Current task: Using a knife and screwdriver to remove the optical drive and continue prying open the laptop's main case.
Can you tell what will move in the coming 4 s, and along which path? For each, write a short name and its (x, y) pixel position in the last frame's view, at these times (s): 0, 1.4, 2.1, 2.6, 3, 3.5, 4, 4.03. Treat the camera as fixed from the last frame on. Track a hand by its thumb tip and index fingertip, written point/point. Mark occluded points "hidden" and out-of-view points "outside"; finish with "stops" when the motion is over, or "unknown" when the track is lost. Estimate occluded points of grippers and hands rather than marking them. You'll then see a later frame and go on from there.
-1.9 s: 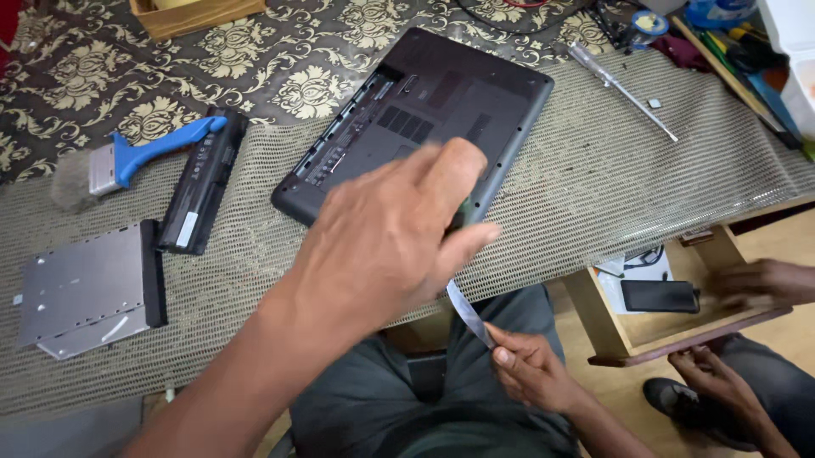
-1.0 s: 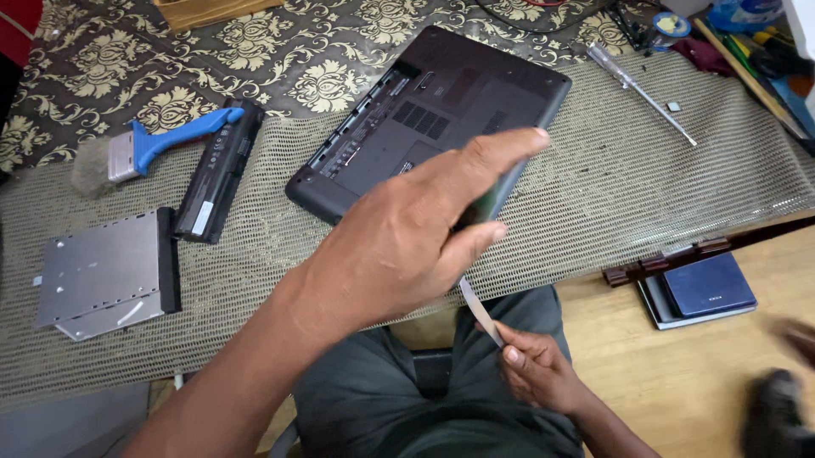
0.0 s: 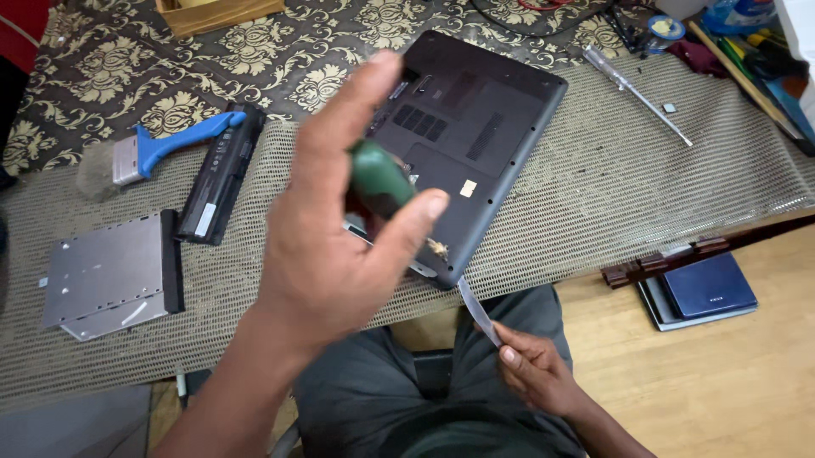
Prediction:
green-handled screwdriver: (397, 204) (395, 194) (436, 203) (318, 226) (242, 241) (267, 242) stops
metal table knife: (485, 324) (532, 225) (528, 235) (528, 235) (528, 235) (532, 233) (540, 241) (540, 241)
tiny screw: hidden (497, 217) (520, 230) (606, 151) hidden hidden hidden hidden
left hand: (438, 201)/(383, 77) (364, 166)/(328, 143) (411, 186)/(374, 160) (297, 235)/(331, 192) (302, 259)/(327, 207) (476, 272)/(463, 215) (440, 286)/(416, 214) (440, 287)/(416, 216)
right hand: (503, 353)/(481, 322) (537, 226)/(543, 180) (521, 236)/(525, 228) (612, 152)/(614, 147) (583, 160)/(576, 146) (507, 262)/(542, 202) (555, 280)/(547, 223) (559, 279)/(549, 226)

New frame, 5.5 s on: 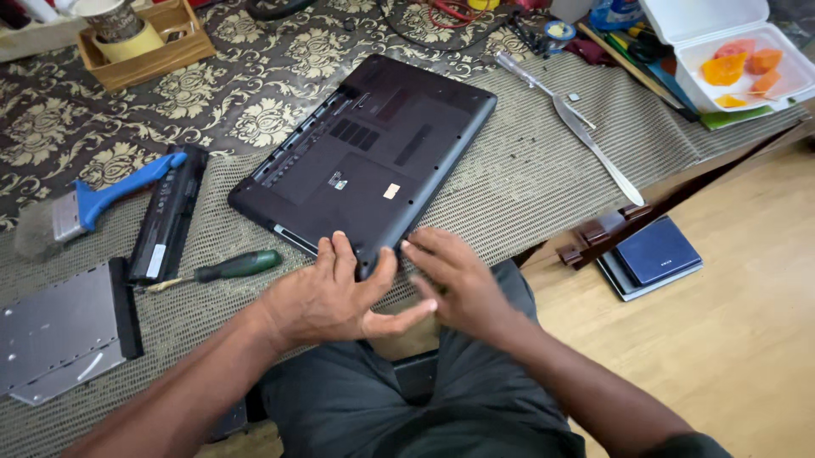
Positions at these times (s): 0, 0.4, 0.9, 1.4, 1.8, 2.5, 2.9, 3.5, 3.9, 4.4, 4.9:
black laptop: (367, 159) (366, 155) (360, 143) (359, 142) (353, 141) (351, 140) (353, 148) (348, 142) (350, 143) (349, 136) (331, 126)
left hand: (387, 289)/(433, 304) (370, 277)/(428, 299) (351, 255)/(416, 279) (352, 256)/(422, 280) (354, 253)/(358, 203) (322, 234)/(337, 199) (299, 249)/(263, 209) (297, 248)/(266, 216) (296, 243)/(272, 209) (299, 226)/(271, 199) (310, 221)/(284, 197)
right hand: (420, 269)/(412, 252) (405, 270)/(401, 241) (389, 252)/(392, 204) (394, 263)/(372, 220) (393, 252)/(372, 236) (373, 253)/(335, 238) (354, 255)/(326, 238) (311, 255)/(306, 249) (317, 277)/(307, 240) (336, 249)/(327, 209) (334, 224)/(340, 195)

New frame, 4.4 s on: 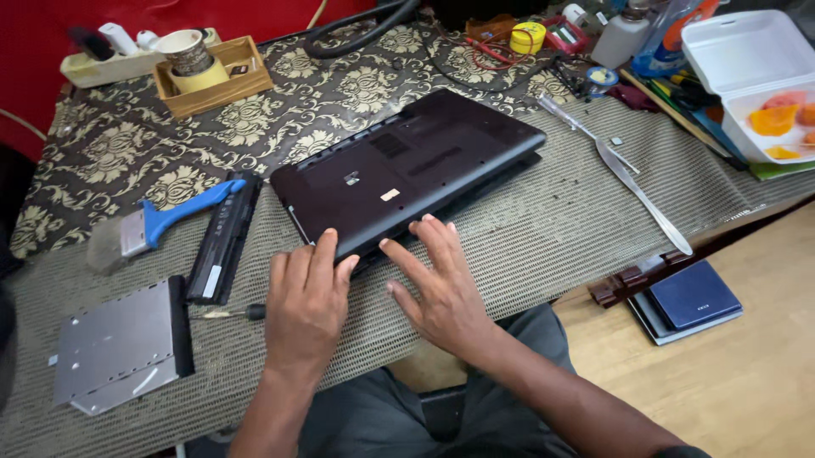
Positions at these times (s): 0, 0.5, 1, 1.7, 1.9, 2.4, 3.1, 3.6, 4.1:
black laptop: (401, 172) (386, 160) (393, 176) (412, 194) (409, 202) (429, 202) (444, 203) (448, 204) (453, 201)
left hand: (356, 258)/(332, 232) (367, 254)/(344, 231) (435, 281)/(411, 265) (338, 287)/(311, 248) (350, 290)/(312, 250) (387, 297)/(336, 267) (402, 312)/(373, 299) (421, 314)/(382, 279) (454, 293)/(414, 263)
right hand: (387, 282)/(382, 243) (388, 258)/(394, 230) (439, 270)/(438, 249) (493, 278)/(488, 266) (503, 274)/(491, 259) (548, 257)/(536, 255) (563, 264)/(550, 254) (564, 283)/(551, 266) (560, 280)/(556, 264)

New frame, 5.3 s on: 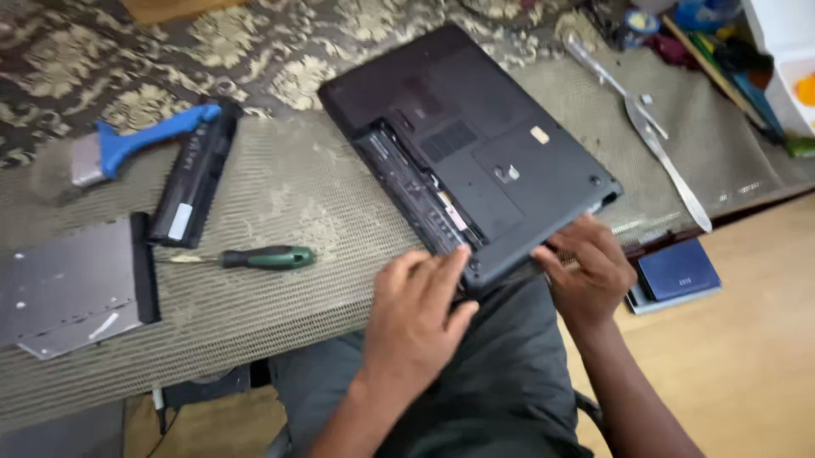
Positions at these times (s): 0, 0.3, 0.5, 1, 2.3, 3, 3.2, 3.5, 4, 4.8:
green-handled screwdriver: (247, 258) (247, 258) (247, 258) (247, 258) (424, 252) (470, 239) (484, 236) (504, 230) hidden hidden
left hand: (479, 298)/(470, 248) (484, 297)/(467, 254) (487, 291)/(466, 254) (482, 292)/(466, 253) (432, 268)/(407, 191) (534, 267)/(616, 227) (530, 275)/(548, 243) (561, 258)/(568, 199) (529, 251)/(585, 205) (509, 258)/(604, 182)
right hand: (536, 242)/(550, 236) (537, 248)/(552, 243) (538, 247)/(558, 248) (540, 252)/(562, 254) (540, 251)/(559, 251) (554, 236)/(562, 255) (545, 250)/(555, 248) (556, 238)/(562, 256) (541, 253)/(555, 246) (551, 239)/(555, 248)

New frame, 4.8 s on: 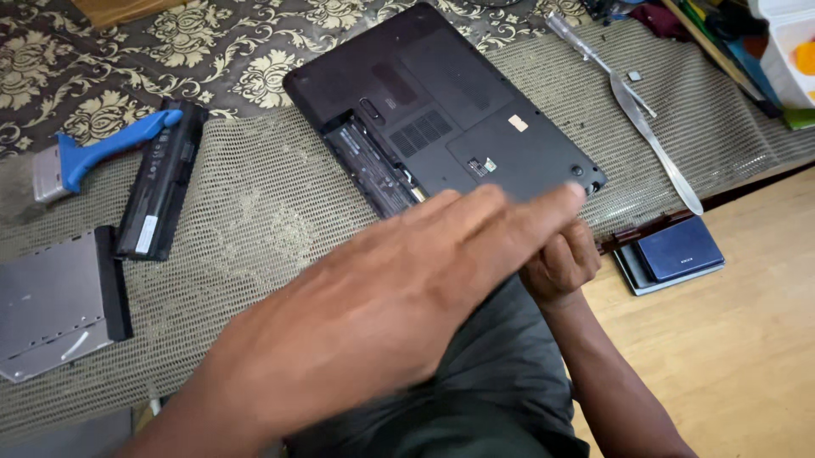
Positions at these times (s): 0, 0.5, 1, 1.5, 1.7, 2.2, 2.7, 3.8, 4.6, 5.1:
left hand: (467, 267)/(565, 180) (518, 275)/(507, 233) (505, 262)/(529, 213) (516, 257)/(508, 215) (474, 268)/(527, 187) (512, 257)/(510, 220) (499, 264)/(525, 198) (483, 277)/(533, 196) (461, 277)/(541, 237) (454, 243)/(452, 247)
right hand: (533, 231)/(539, 240) (542, 220)/(543, 256) (529, 240)/(544, 251) (540, 229)/(541, 246) (526, 236)/(539, 247) (542, 226)/(549, 255) (518, 244)/(523, 232) (520, 248)/(534, 237) (525, 242)/(536, 235) (531, 224)/(538, 236)

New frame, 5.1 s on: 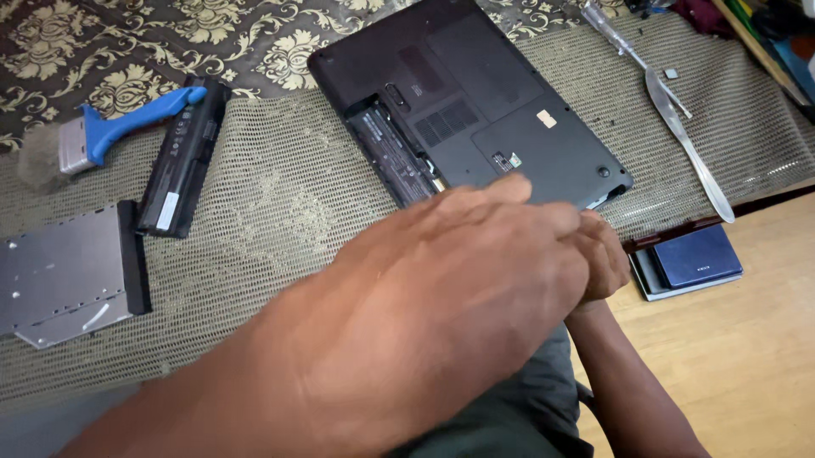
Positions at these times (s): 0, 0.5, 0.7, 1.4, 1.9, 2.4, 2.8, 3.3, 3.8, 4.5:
left hand: (475, 238)/(474, 242) (518, 246)/(480, 253) (482, 244)/(507, 238) (529, 249)/(501, 214) (550, 275)/(525, 248) (530, 253)/(558, 211) (552, 260)/(559, 194) (538, 273)/(595, 190) (509, 283)/(628, 197) (556, 251)/(571, 166)
right hand: (555, 222)/(560, 235) (541, 249)/(559, 238) (535, 246)/(558, 237) (486, 271)/(510, 277) (491, 280)/(502, 288) (503, 276)/(512, 269) (498, 262)/(513, 259) (468, 252)/(482, 256) (487, 233)/(495, 230) (470, 277)/(472, 259)

